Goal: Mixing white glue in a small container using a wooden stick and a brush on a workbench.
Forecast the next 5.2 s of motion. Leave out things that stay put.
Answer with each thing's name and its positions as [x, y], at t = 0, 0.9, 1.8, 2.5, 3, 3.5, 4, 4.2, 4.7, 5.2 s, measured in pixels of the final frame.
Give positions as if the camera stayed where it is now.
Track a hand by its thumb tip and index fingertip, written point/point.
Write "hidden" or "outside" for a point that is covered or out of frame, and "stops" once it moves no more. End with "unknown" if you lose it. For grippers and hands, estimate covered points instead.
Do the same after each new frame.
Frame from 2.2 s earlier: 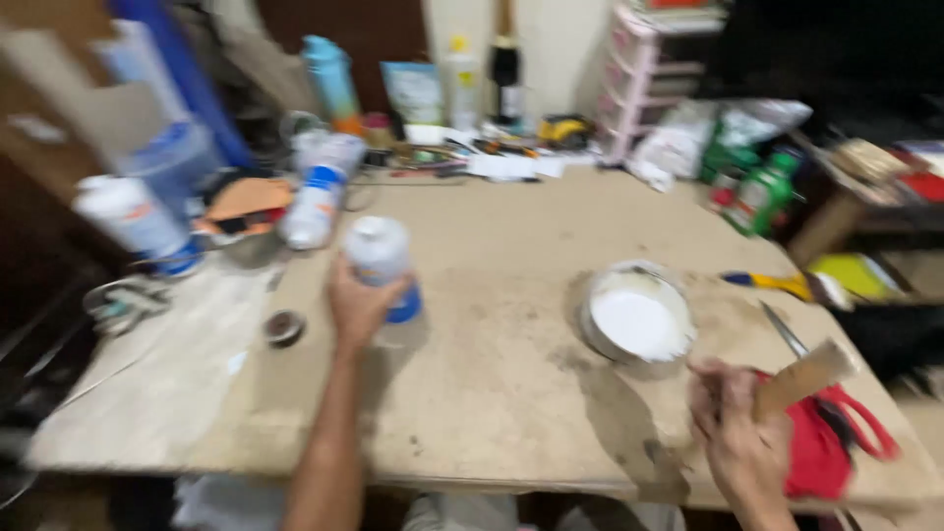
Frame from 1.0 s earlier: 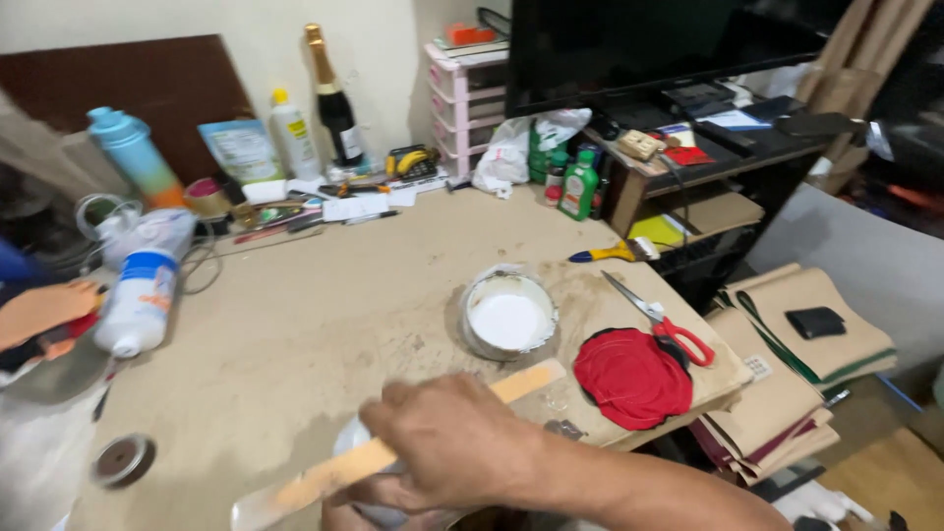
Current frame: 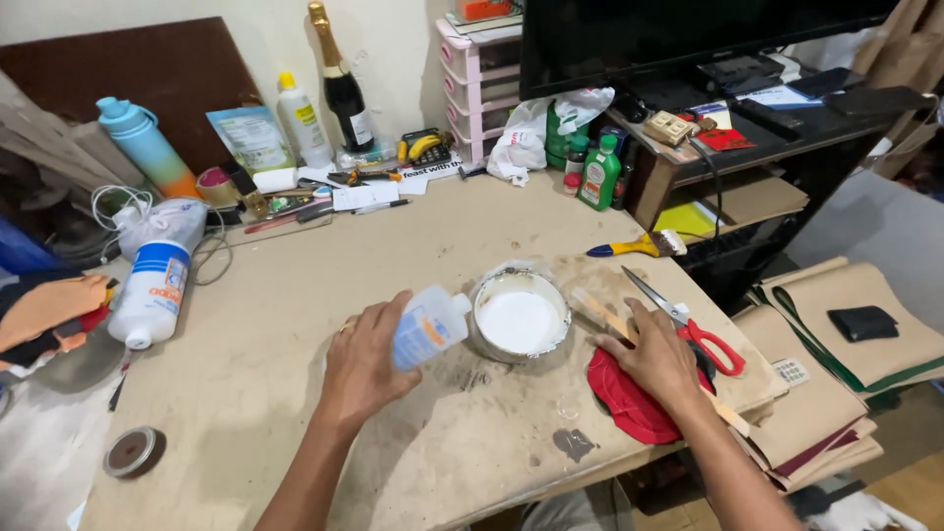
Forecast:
translucent plastic bottle with blue and orange label: [420, 330] [426, 308] [428, 303] [426, 302] [426, 303] [424, 303] [409, 279] [342, 293] [310, 297] [310, 297]
flat wooden stirring stick: [656, 358] [660, 366] [659, 366] [659, 366] [660, 367] [660, 366] [659, 361] [653, 325] [687, 315] [690, 285]
left hand: [414, 374]/[408, 295] [427, 342]/[444, 272] [422, 333]/[451, 267] [425, 330]/[451, 266] [424, 328]/[451, 267] [423, 330]/[447, 267] [433, 320]/[379, 260] [383, 309]/[306, 277] [346, 324]/[246, 318] [467, 301]/[465, 290]
right hand: [603, 338]/[627, 303] [620, 347]/[632, 318] [622, 350]/[631, 321] [621, 348]/[632, 322] [619, 348]/[630, 322] [620, 348]/[631, 322] [616, 341]/[630, 319] [646, 325]/[646, 288] [647, 347]/[640, 315] [621, 293]/[617, 303]

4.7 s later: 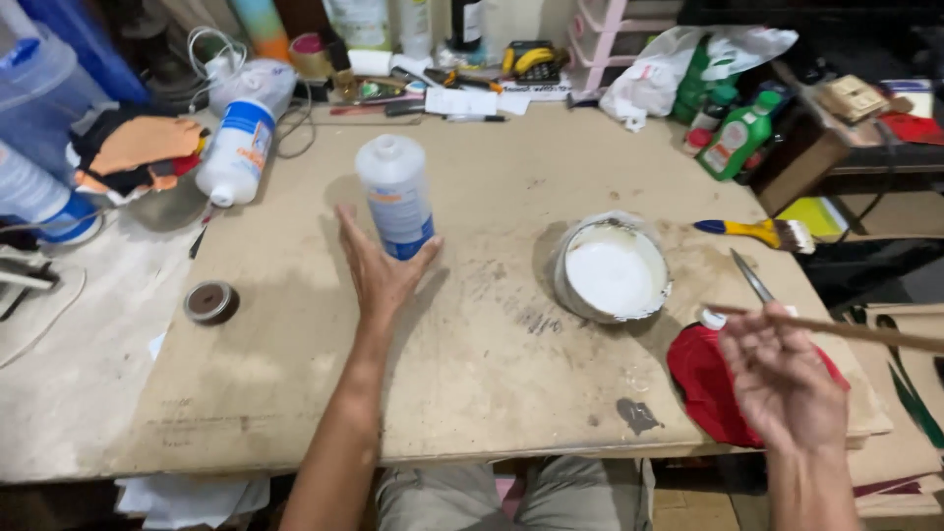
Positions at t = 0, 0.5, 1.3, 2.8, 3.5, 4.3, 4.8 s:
flat wooden stirring stick: [833, 329] [871, 300] [706, 229] [727, 222] [698, 228] [749, 222] [726, 222]
left hand: [432, 238]/[334, 206] [565, 246]/[562, 234] [592, 235]/[599, 244] [592, 233]/[603, 232] [587, 242]/[599, 243] [589, 238]/[597, 247] [589, 236]/[595, 252]
right hand: [764, 350]/[768, 313] [769, 285]/[758, 295] [656, 263]/[657, 298] [661, 247]/[664, 288] [636, 264]/[640, 301] [682, 255]/[686, 295] [654, 250]/[649, 288]

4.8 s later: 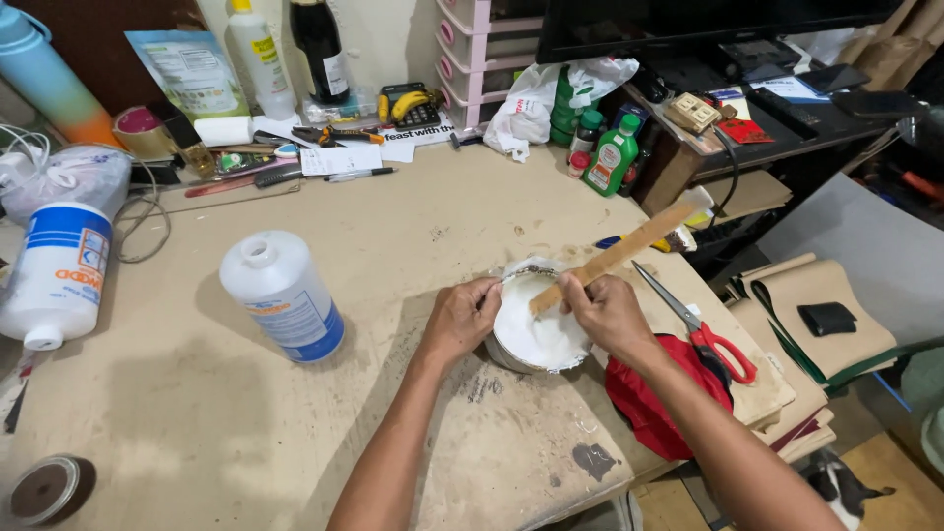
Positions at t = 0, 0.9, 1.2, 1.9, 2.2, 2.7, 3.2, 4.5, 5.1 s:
flat wooden stirring stick: [619, 252] [631, 243] [629, 241] [597, 254] [593, 253] [609, 234] [593, 244] [601, 235] [602, 231]
left hand: [498, 287]/[508, 301] [496, 285]/[507, 292] [495, 286]/[509, 289] [488, 288]/[500, 289] [478, 284]/[489, 295] [479, 285]/[491, 288] [479, 289]/[492, 290] [477, 282]/[489, 284] [475, 281]/[487, 286]
right hand: [563, 291]/[567, 328] [576, 289]/[586, 324] [574, 287]/[580, 321] [552, 294]/[562, 327] [546, 294]/[559, 327] [553, 287]/[565, 317] [554, 293]/[567, 322] [543, 276]/[550, 310] [542, 279]/[553, 314]

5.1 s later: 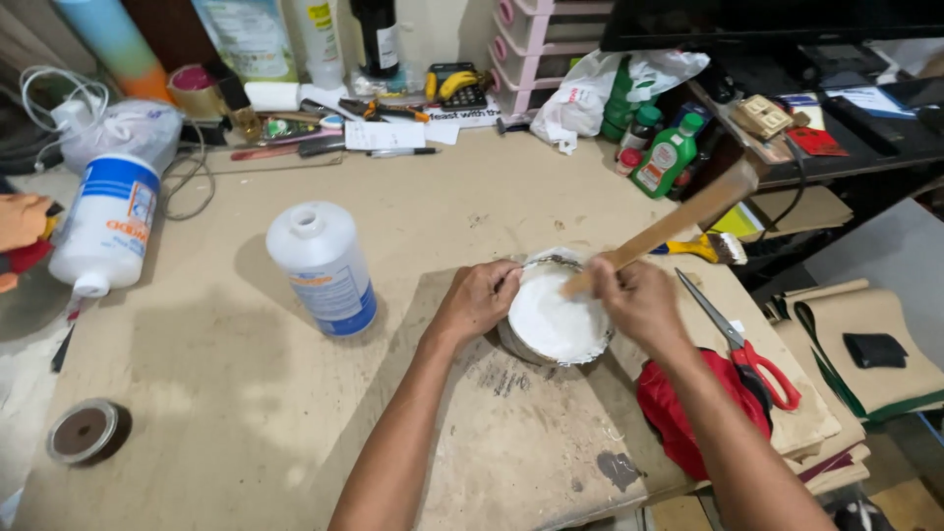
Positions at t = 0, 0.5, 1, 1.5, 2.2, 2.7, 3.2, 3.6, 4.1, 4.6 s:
flat wooden stirring stick: [656, 233] [630, 245] [600, 260] [651, 264] [639, 253] [658, 249] [656, 247] [661, 239] [633, 255] [655, 251]
left hand: [514, 272]/[525, 279] [515, 275]/[525, 283] [518, 279]/[527, 288] [514, 276]/[517, 297] [515, 276]/[517, 302] [514, 277]/[515, 302] [517, 278]/[524, 296] [520, 278]/[523, 303] [517, 278]/[516, 303] [517, 281]/[525, 293]
right hand: [586, 277]/[593, 314] [584, 291]/[592, 325] [555, 276]/[569, 286] [591, 317]/[605, 354] [576, 290]/[589, 329] [594, 293]/[597, 329] [599, 302]/[612, 331] [593, 288]/[602, 317] [586, 302]/[598, 331] [587, 292]/[592, 324]

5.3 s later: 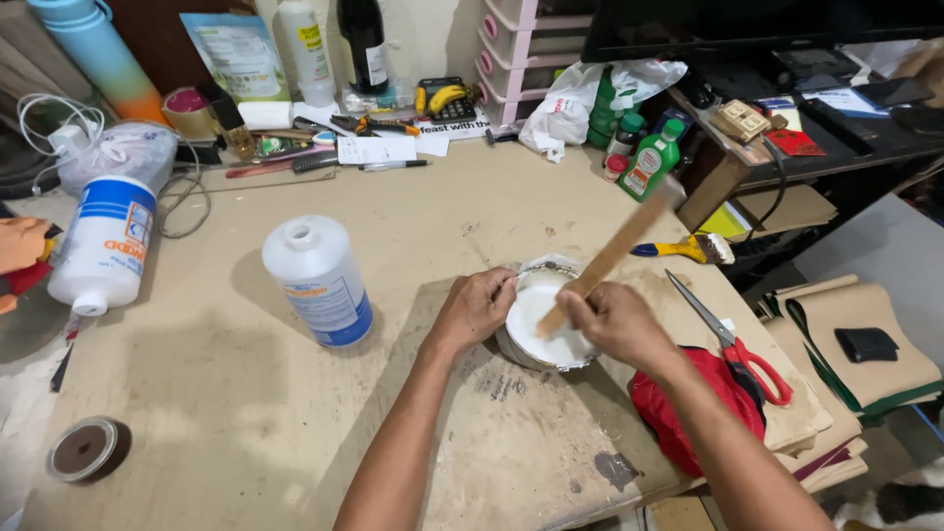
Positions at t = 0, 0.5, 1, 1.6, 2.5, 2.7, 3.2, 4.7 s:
flat wooden stirring stick: [608, 258] [623, 251] [590, 258] [619, 245] [622, 262] [644, 235] [610, 243] [576, 270]
right hand: [570, 301]/[576, 332] [567, 298]/[578, 330] [569, 282]/[570, 282] [566, 272]/[581, 305] [573, 306]/[583, 339] [585, 290]/[591, 320] [568, 299]/[582, 325] [558, 289]/[554, 280]

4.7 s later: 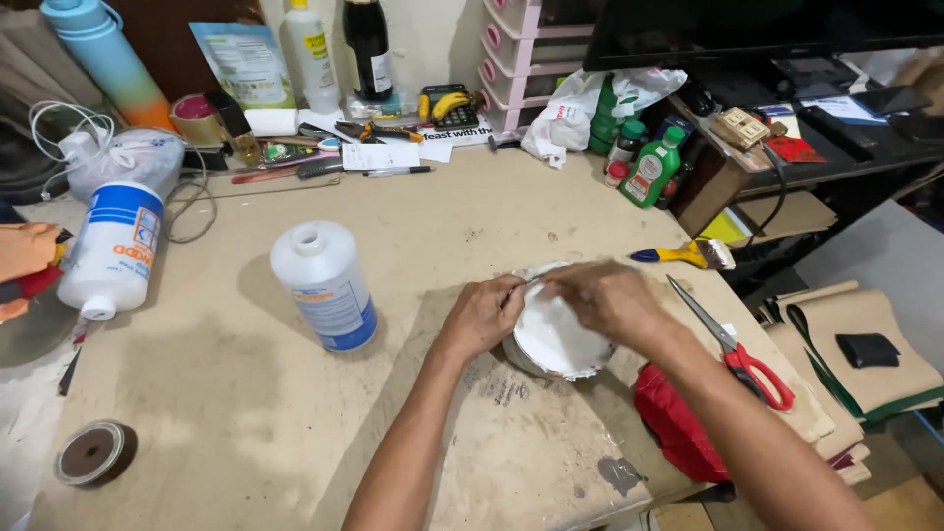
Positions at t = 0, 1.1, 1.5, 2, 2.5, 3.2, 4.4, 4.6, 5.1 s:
translucent plastic bottle with blue and orange label: [325, 286] [325, 286] [325, 286] [325, 286] [325, 286] [365, 264] [459, 290] [462, 284] [419, 277]
flat wooden stirring stick: [578, 274] [623, 272] [660, 276] [663, 255] [642, 259] [664, 252] [651, 268] [656, 269] [675, 260]
left hand: [522, 293]/[528, 297] [522, 294]/[530, 299] [518, 293]/[526, 299] [518, 293]/[525, 301] [515, 294]/[511, 288] [400, 299]/[334, 247] [450, 306]/[510, 262] [453, 299]/[517, 257] [453, 321]/[388, 254]
right hand: [560, 293]/[556, 284] [568, 322]/[580, 352] [601, 313]/[612, 346] [597, 295]/[600, 330] [595, 300]/[620, 334] [603, 302]/[607, 332] [611, 308]/[609, 340] [610, 309]/[609, 341] [606, 296]/[617, 334]

